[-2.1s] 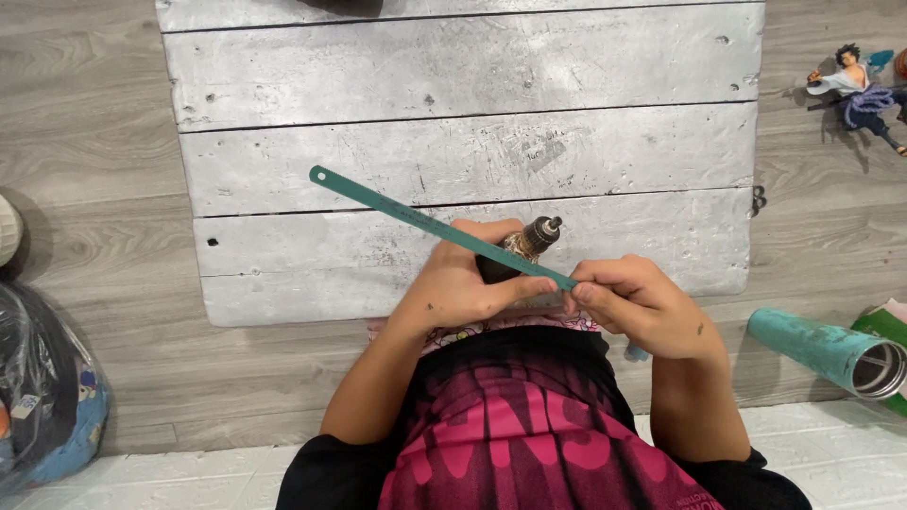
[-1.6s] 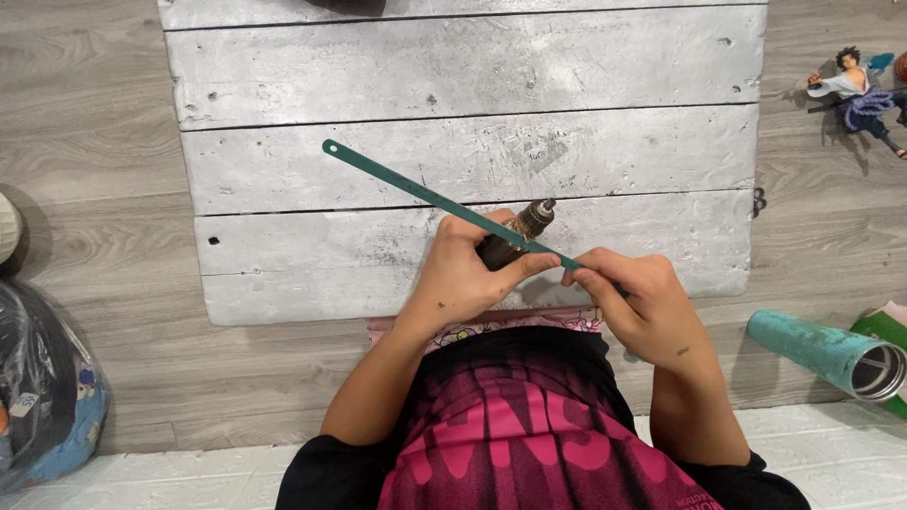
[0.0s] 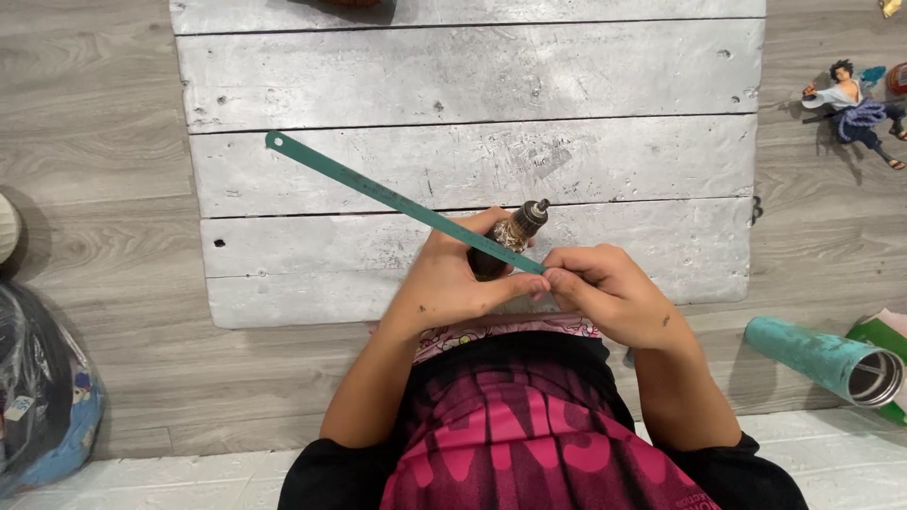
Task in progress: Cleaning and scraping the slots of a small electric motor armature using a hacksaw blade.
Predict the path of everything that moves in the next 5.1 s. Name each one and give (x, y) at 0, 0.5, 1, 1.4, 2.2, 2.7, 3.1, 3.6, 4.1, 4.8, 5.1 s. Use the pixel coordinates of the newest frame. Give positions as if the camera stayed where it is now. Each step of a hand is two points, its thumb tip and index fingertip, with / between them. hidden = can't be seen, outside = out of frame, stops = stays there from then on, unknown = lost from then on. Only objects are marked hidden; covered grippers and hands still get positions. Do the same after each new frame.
green hacksaw blade: (425, 215) (417, 240) (431, 203) (425, 229) (427, 221) (451, 182) (462, 171) (480, 165) (550, 148) (505, 153) (506, 152)
electric motor armature: (495, 252) (494, 262) (495, 246) (503, 251) (503, 255) (497, 242) (498, 248) (486, 210) (478, 195) (489, 194) (490, 192)
left hand: (539, 285)/(527, 233) (546, 284)/(515, 272) (555, 257)/(507, 257) (553, 287)/(535, 236) (552, 269)/(525, 257) (558, 272)/(519, 237) (519, 270)/(509, 223) (499, 225)/(494, 210) (496, 210)/(489, 173) (505, 207)/(495, 173) (504, 205)/(495, 171)
right hand: (554, 272)/(536, 297) (550, 275)/(541, 305) (562, 258)/(548, 273) (555, 271)/(553, 305) (559, 261)/(543, 286) (562, 259)/(550, 287) (562, 270)/(542, 282) (559, 267)/(535, 279) (592, 245)/(579, 181) (535, 253)/(528, 184) (534, 258)/(525, 187)

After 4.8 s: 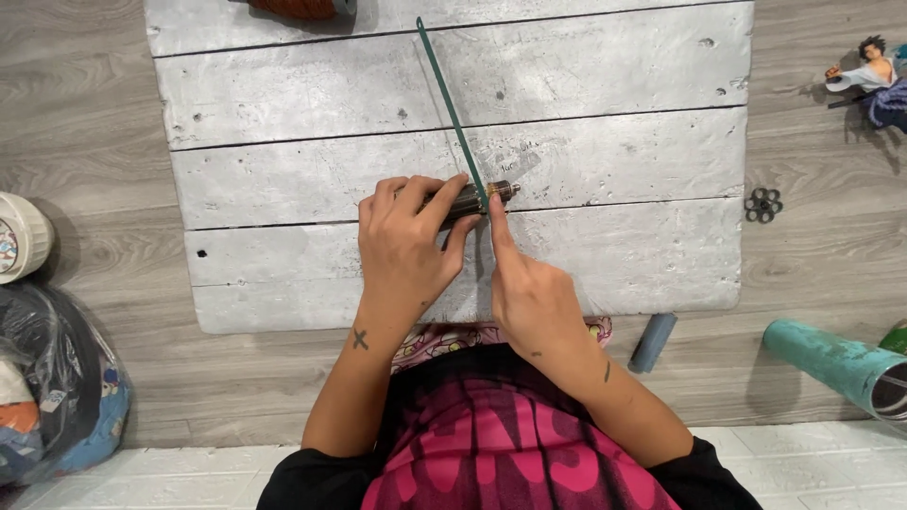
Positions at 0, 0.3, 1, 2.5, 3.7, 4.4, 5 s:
green hacksaw blade: (471, 162) (472, 161) (470, 168) (477, 188) (455, 132) (464, 153) (482, 194)
electric motor armature: (459, 203) (460, 201) (456, 193) (454, 187) stops
right hand: (507, 261)/(494, 192) (507, 266)/(491, 195) (510, 276)/(490, 212) (524, 292)/(497, 229) (495, 229)/(473, 160) (511, 249)/(483, 182) (523, 289)/(499, 225)

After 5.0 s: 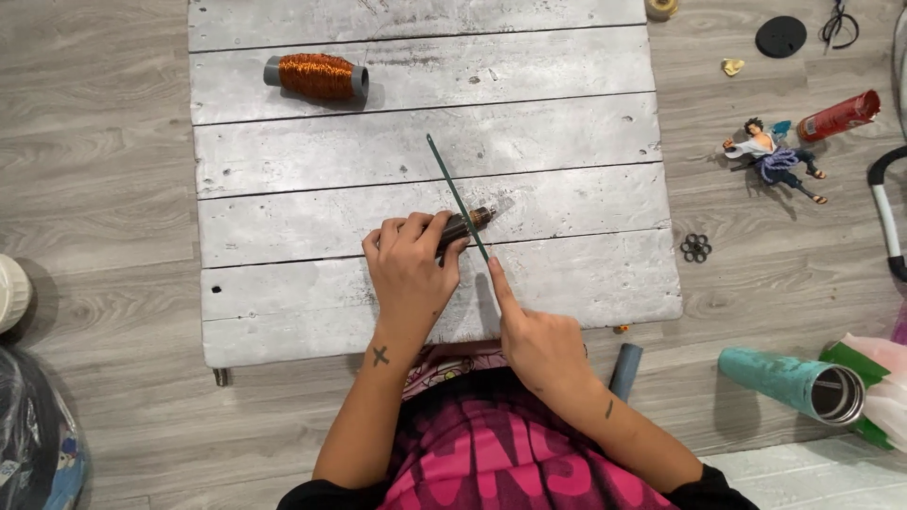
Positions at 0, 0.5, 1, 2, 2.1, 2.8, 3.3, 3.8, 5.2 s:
green hacksaw blade: (475, 234) (453, 179) (491, 253) (484, 235) (488, 237) (481, 248) (483, 208) (407, 70) (380, 106)
electric motor armature: (452, 229) (456, 229) (454, 226) (447, 232) (447, 232) (447, 232) (452, 204) (376, 82) (325, 87)
left hand: (467, 238)/(451, 217) (464, 241)/(455, 216) (465, 238)/(451, 214) outside outside outside (452, 227)/(430, 211) (396, 97)/(369, 87) (340, 96)/(325, 75)
right hand: (513, 314)/(490, 258) (488, 257)/(467, 197) (526, 336)/(516, 272) (531, 317)/(505, 258) (534, 316)/(506, 258) (526, 317)/(501, 267) (528, 293)/(508, 236) (482, 175)/(457, 107) (464, 187)/(417, 135)

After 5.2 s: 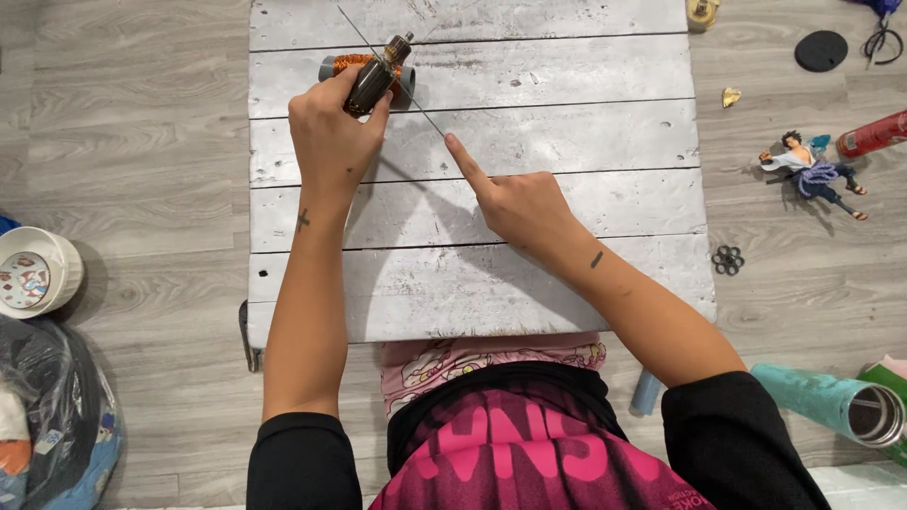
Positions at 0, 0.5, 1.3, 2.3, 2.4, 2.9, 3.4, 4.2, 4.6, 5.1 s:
green hacksaw blade: (418, 106) (422, 104) (474, 90) (466, 110) (466, 111) (566, 43) (535, 31) (492, 185) (525, 177) (491, 191)
electric motor armature: (368, 86) (357, 83) (465, 150) (465, 145) (465, 146) (488, 191) (493, 249) (467, 193) stops
left hand: (383, 94)/(371, 74) (371, 89)/(357, 66) (476, 159)/(464, 133) (472, 156)/(465, 128) (472, 156)/(464, 128) (497, 197)/(492, 166) (498, 249)/(492, 214) (481, 201)/(471, 170) stops
right hand: (492, 187)/(452, 134) (503, 181)/(462, 130) (506, 171)/(498, 108) (500, 194)/(491, 133) (499, 192)/(490, 133) (575, 115)/(572, 54) (552, 122)/(550, 53) (516, 257)/(504, 199) (539, 249)/(530, 187) (516, 259)/(504, 204)

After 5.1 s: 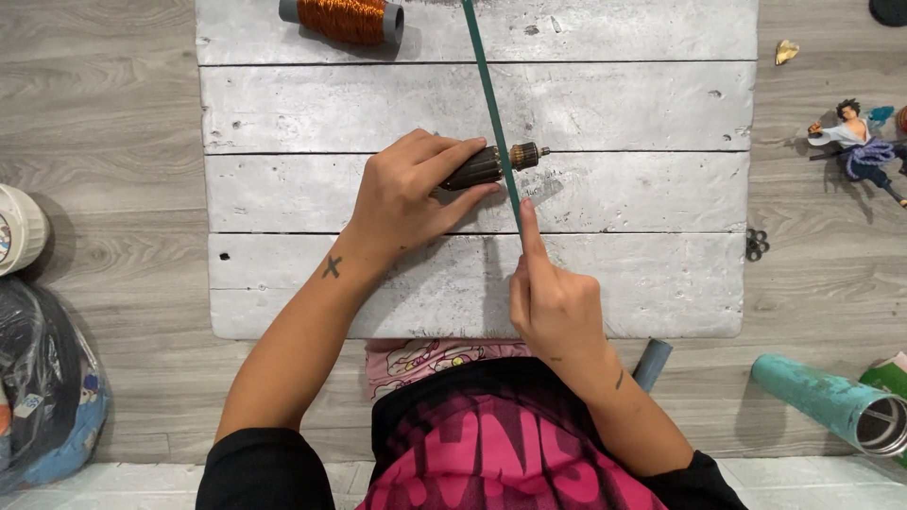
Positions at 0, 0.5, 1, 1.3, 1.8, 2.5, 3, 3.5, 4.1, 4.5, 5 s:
green hacksaw blade: (507, 173) (500, 166) (495, 161) (504, 196) (493, 132) (491, 126) (486, 118) (497, 153) (495, 134) (511, 187) (512, 188)
right hand: (532, 259)/(523, 194) (524, 258)/(514, 194) (518, 258)/(510, 191) (532, 290)/(516, 221) (520, 232)/(506, 159) (517, 227)/(505, 149) (514, 226)/(503, 151) (523, 253)/(511, 179) (527, 238)/(513, 163) (543, 283)/(528, 212) (548, 287)/(529, 215)

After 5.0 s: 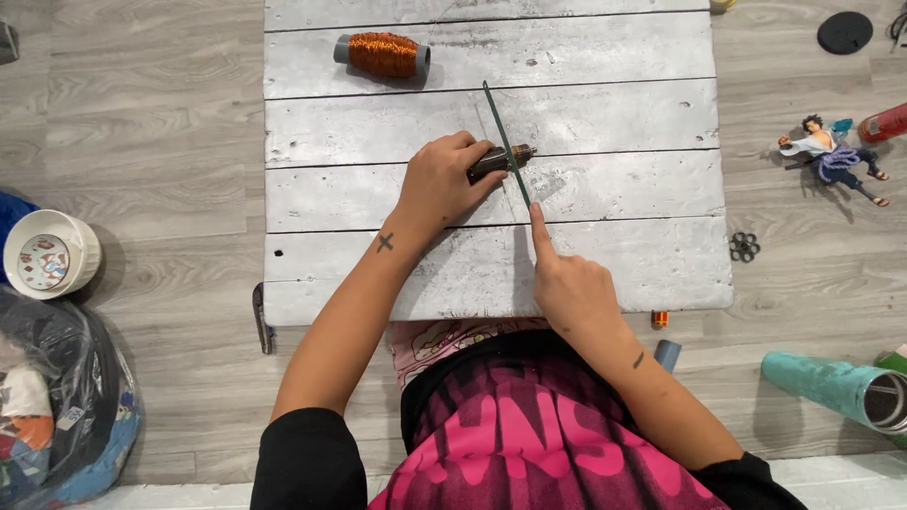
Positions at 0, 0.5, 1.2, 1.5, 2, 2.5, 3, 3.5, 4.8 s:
green hacksaw blade: (519, 180) (514, 169) (527, 162) (527, 162) (527, 162) (527, 162) (530, 154) (531, 162) (532, 165)
electric motor armature: (489, 164) (487, 163) (490, 165) (496, 167) (496, 167) (501, 166) (504, 164) (502, 160) (511, 137)
left hand: (507, 176)/(490, 151) (506, 176)/(489, 152) (511, 171)/(493, 136) (506, 149)/(501, 92) (743, 399)/(787, 292) (614, 164)/(613, 68) (522, 186)/(498, 144) (498, 181)/(496, 149) (502, 158)/(508, 122)
right hand: (555, 266)/(534, 202) (544, 253)/(528, 192) (705, 193)/(636, 124) (750, 198)/(667, 123) (665, 174)/(601, 119) (778, 180)/(673, 103) (551, 238)/(557, 199) (558, 236)/(547, 195) (541, 254)/(548, 193)

